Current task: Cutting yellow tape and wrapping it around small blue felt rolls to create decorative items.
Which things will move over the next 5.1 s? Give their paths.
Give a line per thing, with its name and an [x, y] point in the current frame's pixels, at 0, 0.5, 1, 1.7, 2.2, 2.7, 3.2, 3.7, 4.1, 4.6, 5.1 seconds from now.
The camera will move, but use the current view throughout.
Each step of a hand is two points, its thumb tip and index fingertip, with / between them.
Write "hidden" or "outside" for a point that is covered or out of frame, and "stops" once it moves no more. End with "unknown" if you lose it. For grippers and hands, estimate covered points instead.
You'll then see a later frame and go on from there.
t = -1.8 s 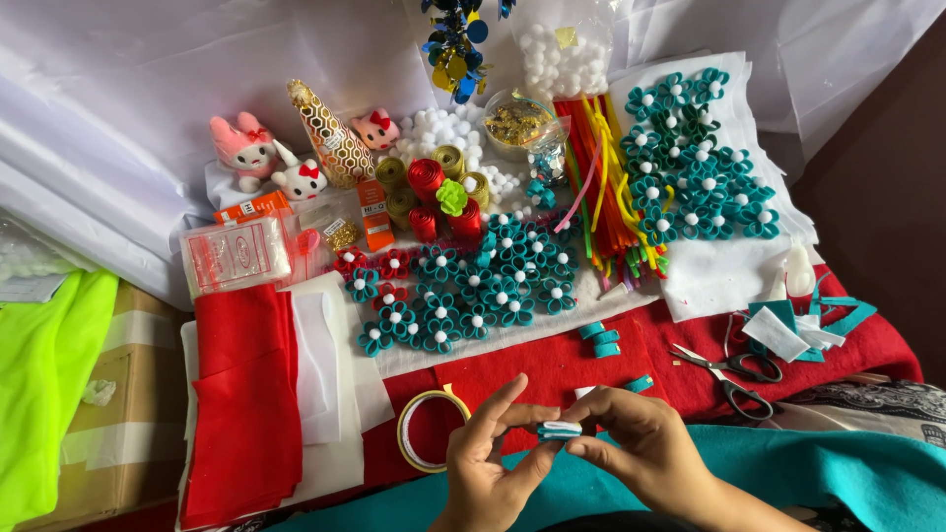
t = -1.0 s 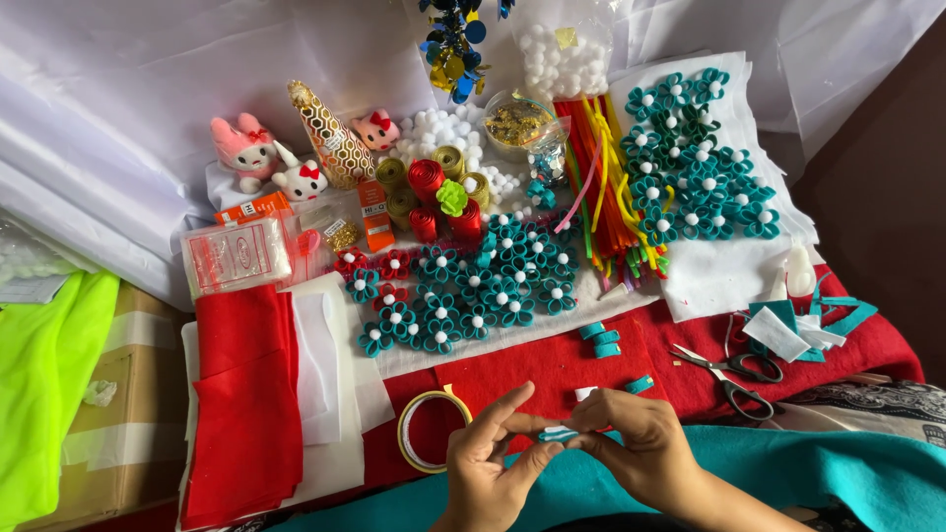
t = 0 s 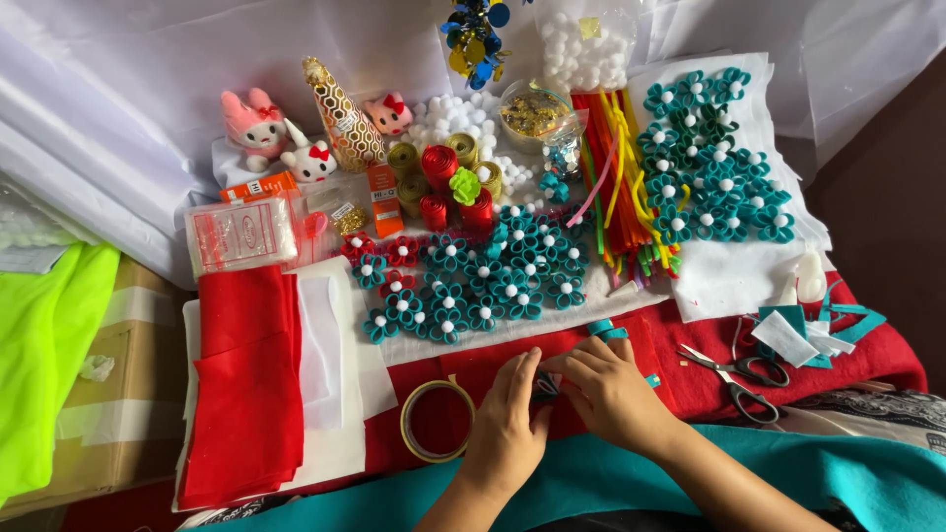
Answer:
left hand: [546, 404]/[536, 349] [550, 409]/[534, 361] [562, 415]/[539, 364] [545, 420]/[537, 373] [553, 418]/[530, 363] [553, 417]/[524, 358] [554, 421]/[524, 362] [543, 412]/[524, 360] [549, 414]/[525, 361] stops
right hand: [559, 383]/[542, 367] [560, 402]/[548, 376] [556, 396]/[553, 375] [566, 404]/[572, 399] [572, 427]/[544, 367] [567, 419]/[549, 362] [587, 403]/[547, 369] [564, 408]/[547, 361] [607, 390]/[598, 393] [553, 415]/[566, 396] [558, 405]/[563, 403]

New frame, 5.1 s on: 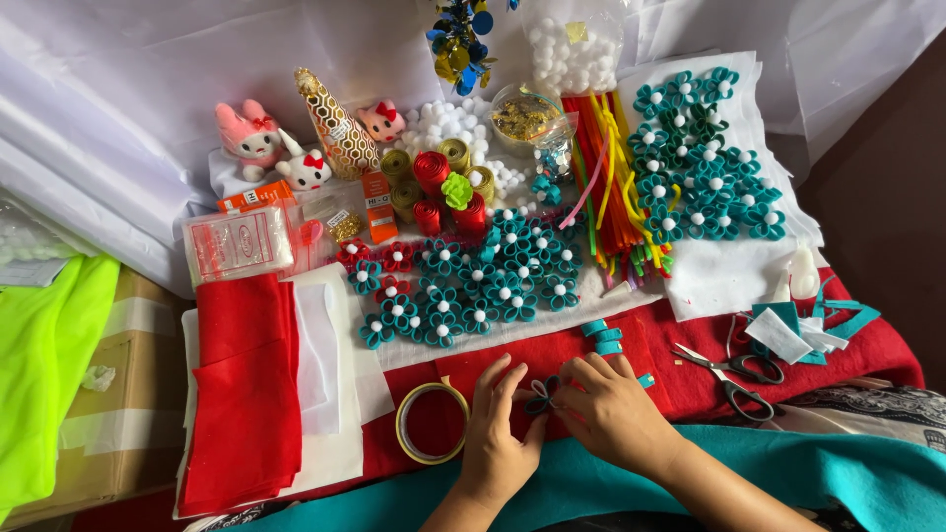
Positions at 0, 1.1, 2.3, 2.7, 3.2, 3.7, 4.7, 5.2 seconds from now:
right hand: [556, 406]/[561, 404] [565, 408]/[547, 379] [565, 415]/[547, 375] [565, 421]/[547, 372] [577, 407]/[547, 378] [579, 409]/[549, 373] [560, 414]/[541, 370] [560, 419]/[541, 371]

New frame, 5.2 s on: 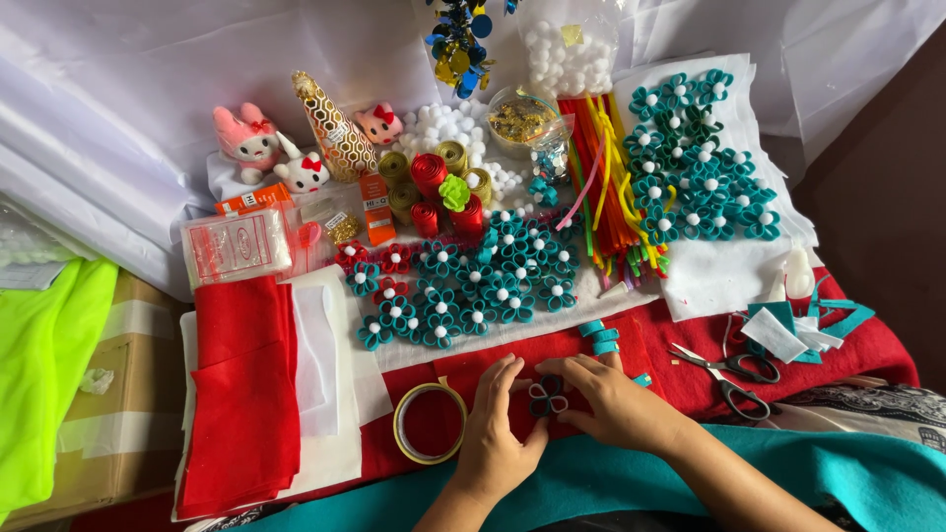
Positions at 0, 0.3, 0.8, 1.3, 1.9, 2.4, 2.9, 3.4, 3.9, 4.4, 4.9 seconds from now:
teal and white felt loop flower: [548, 398] [547, 395] [547, 395] [547, 395] [547, 396] [546, 393] [548, 396] [542, 384] [546, 403] [544, 407] [529, 402]
left hand: [546, 419]/[521, 360] [562, 427]/[516, 360] [488, 387]/[479, 374] [481, 395]/[480, 383] [537, 420]/[535, 365] [539, 418]/[534, 361] [527, 405]/[542, 360] [540, 402]/[531, 362] [547, 425]/[533, 361] [543, 417]/[538, 375] [525, 421]/[534, 366]
right hand: [558, 418]/[538, 370] [560, 427]/[544, 367] [691, 306]/[665, 356] [600, 352]/[594, 355] [574, 384]/[552, 370] [569, 396]/[583, 384] [558, 403]/[545, 377] [576, 395]/[553, 379] [549, 418]/[550, 400] [549, 420]/[545, 404] [677, 347]/[675, 343]

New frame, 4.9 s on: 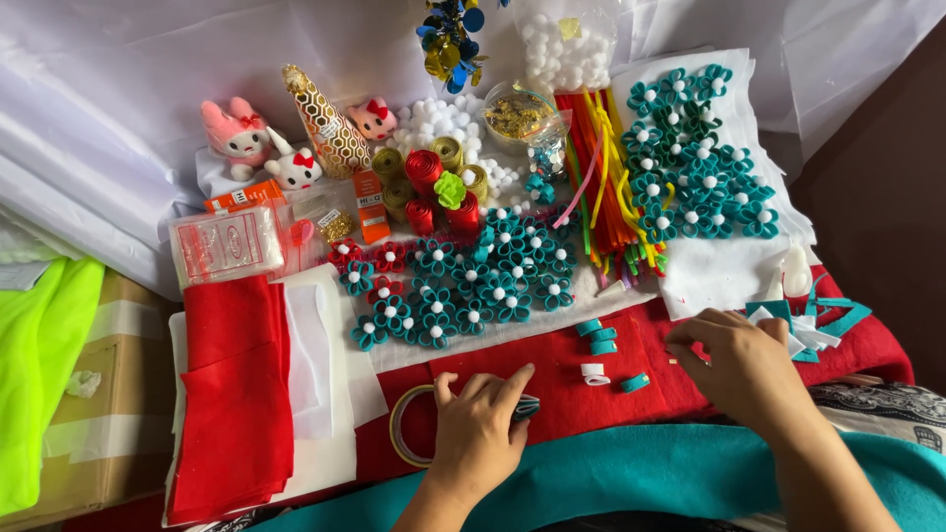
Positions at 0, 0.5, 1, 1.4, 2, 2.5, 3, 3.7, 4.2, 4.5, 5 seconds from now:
yellow tape roll: [424, 426] [424, 426] [426, 425] [457, 423] [515, 454] [484, 454] [532, 466] [538, 473] stops
black-handled scissors: [704, 362] [704, 362] [704, 362] [704, 362] [704, 362] [719, 376] [677, 480] [651, 488] [658, 484] stops
left hand: [522, 423]/[531, 367] [532, 428]/[533, 369] [516, 449]/[438, 338] [486, 454]/[422, 361] [532, 499]/[487, 372] [501, 491]/[447, 378] [549, 502]/[490, 382] [560, 522]/[504, 387] stops
right hand: [674, 348]/[672, 343] [675, 362]/[686, 366] [679, 337]/[687, 347] [582, 397]/[578, 389] [590, 403]/[586, 369] [740, 406]/[761, 399] [644, 513]/[656, 491] [645, 517]/[662, 502] [643, 514]/[668, 501] [636, 512]/[673, 502] [642, 511]/[684, 496]

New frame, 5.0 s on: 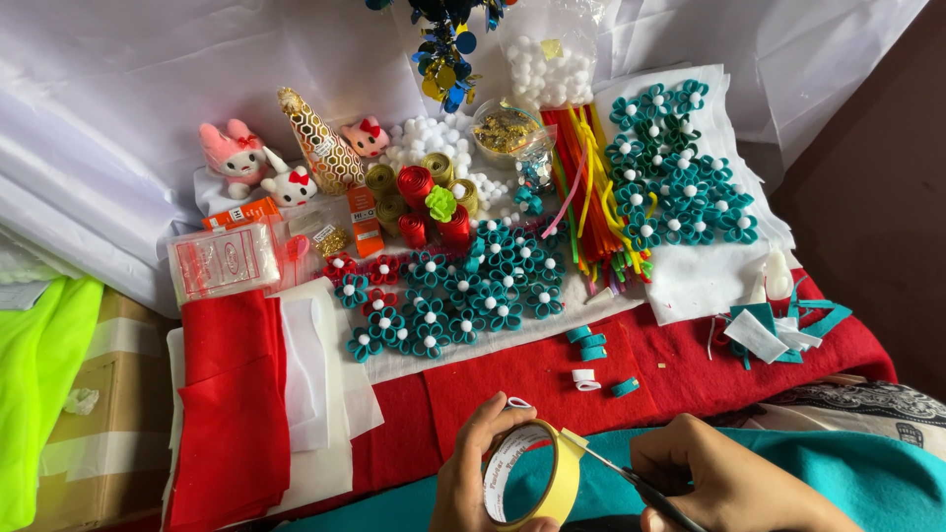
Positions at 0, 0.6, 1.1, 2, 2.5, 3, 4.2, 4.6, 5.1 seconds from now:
yellow tape roll: [531, 476] [497, 478] [428, 440] stops
black-handled scissors: [631, 477] [620, 459] [578, 446] [565, 463] [566, 455] [573, 450] [582, 441] [616, 391] [608, 377]
small strip of yellow tape: hidden [567, 430] [538, 443] [541, 425] [541, 407] [550, 411] [545, 416] hidden hidden
left hand: [551, 526]/[495, 393] [526, 527]/[471, 411] [511, 442]/[467, 380] [520, 434]/[473, 375] [526, 444]/[482, 377] [536, 451]/[492, 380] [540, 451]/[493, 378] [554, 462]/[512, 387] [545, 449]/[493, 374]
right hand: [631, 516]/[674, 501] [610, 511]/[653, 478] [600, 476]/[602, 432] [579, 506]/[569, 498] [590, 499]/[563, 494] [587, 491]/[573, 489] [582, 483]/[579, 476] [575, 426]/[596, 374] [568, 409]/[587, 361]

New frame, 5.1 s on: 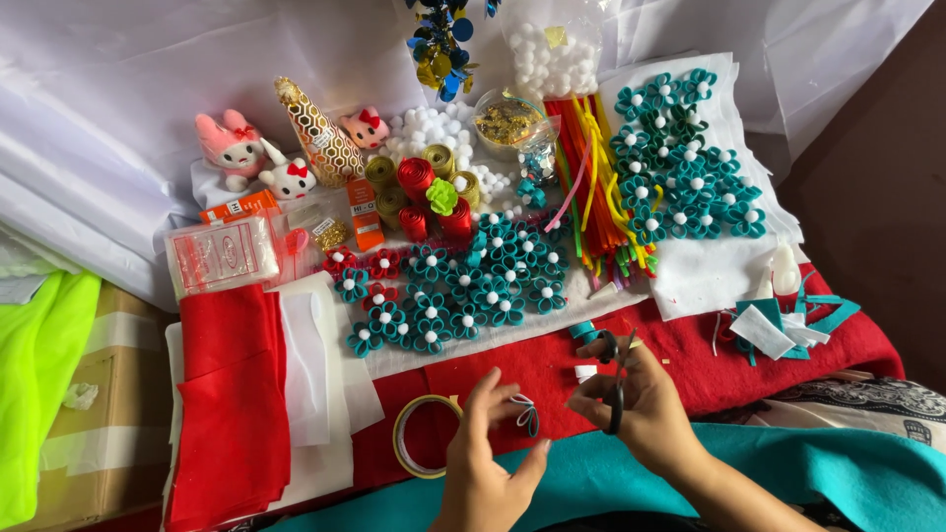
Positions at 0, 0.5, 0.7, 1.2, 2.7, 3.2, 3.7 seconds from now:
teal and white felt loop flower: [525, 414] [527, 410] [533, 415] [538, 422] [547, 425] [543, 421] [546, 414]
black-handled scissors: [618, 377] [601, 378] [597, 382] [596, 386] [604, 391] [603, 386] [614, 396]
left hand: [549, 445]/[496, 369] [530, 423]/[519, 370] [538, 427]/[510, 365] [547, 432]/[505, 360] [555, 441]/[516, 361] [547, 431]/[513, 361] [553, 428]/[498, 355]
right hand: [572, 404]/[591, 356] [564, 406]/[581, 371] [563, 413]/[570, 365] [562, 419]/[570, 371] [569, 427]/[577, 371] [564, 428]/[578, 368] [571, 420]/[590, 373]

